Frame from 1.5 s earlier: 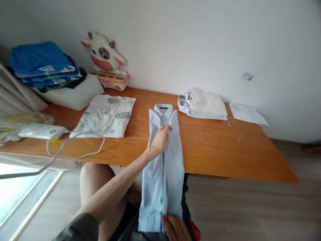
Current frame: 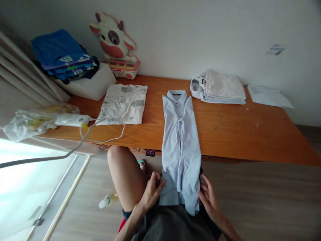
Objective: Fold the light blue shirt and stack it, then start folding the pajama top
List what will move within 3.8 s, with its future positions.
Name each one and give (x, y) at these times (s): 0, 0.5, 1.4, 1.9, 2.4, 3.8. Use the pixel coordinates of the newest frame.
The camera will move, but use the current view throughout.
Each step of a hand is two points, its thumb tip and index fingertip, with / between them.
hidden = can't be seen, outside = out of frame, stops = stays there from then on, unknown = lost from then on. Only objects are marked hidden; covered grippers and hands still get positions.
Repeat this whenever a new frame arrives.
light blue collared shirt: (181, 149) (180, 148) (178, 146) (189, 139) (181, 121) (183, 125)
left hand: (163, 180)/(161, 180) (163, 185)/(172, 181) (161, 185)/(164, 181) (174, 152)/(173, 152) (171, 112)/(159, 107) (172, 119)/(170, 113)
right hand: (200, 193)/(200, 178) (199, 190)/(189, 185) (194, 184)/(190, 181) (218, 154)/(207, 148) (193, 112)/(199, 101) (190, 108)/(188, 99)

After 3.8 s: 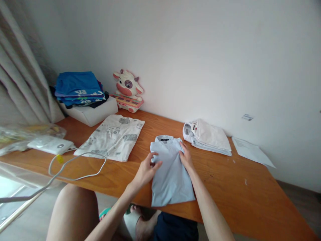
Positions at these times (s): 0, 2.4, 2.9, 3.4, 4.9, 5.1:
light blue collared shirt: (170, 171) hidden hidden (237, 149) (207, 136) (207, 136)
white patterned pajama top: (113, 137) (113, 137) (113, 137) (113, 137) (152, 161) (154, 162)

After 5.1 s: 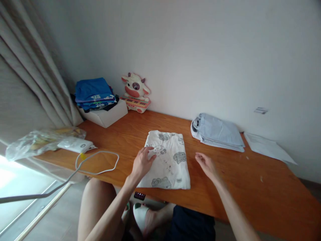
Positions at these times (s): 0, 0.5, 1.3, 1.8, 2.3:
white patterned pajama top: (166, 159) (169, 156) (185, 136) (174, 164) (173, 161)
left hand: (156, 156)/(155, 150) (152, 148)/(152, 145) (159, 143)/(158, 135) (145, 217)/(149, 223) (168, 185)/(167, 189)
right hand: (196, 157)/(195, 154) (183, 148)/(183, 141) (209, 149)/(215, 134) (202, 234)/(198, 226) (180, 183)/(181, 186)

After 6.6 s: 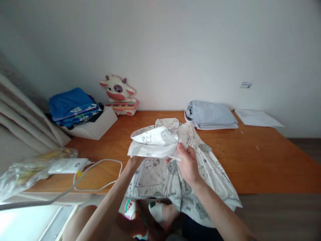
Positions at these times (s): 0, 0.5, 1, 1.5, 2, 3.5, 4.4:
white patterned pajama top: (178, 167) (175, 167) (175, 164) (174, 164) (174, 166) (170, 159) (173, 165)
right hand: (178, 145)/(170, 152) (195, 176)/(192, 179) (210, 183)/(210, 174) (224, 186)/(224, 189) (227, 181)/(228, 183) (203, 174)/(193, 155) (202, 153)/(198, 151)

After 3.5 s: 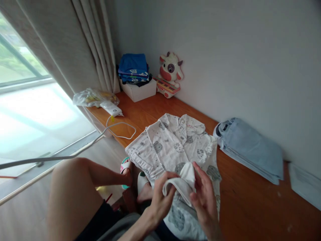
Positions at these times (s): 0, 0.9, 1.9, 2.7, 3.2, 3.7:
white patterned pajama top: (176, 154) (174, 160) (172, 162) (174, 158) (176, 162) (174, 162)
right hand: (197, 191)/(199, 168) (209, 173)/(205, 168) (190, 178)/(194, 176) (188, 181)/(185, 178) outside outside

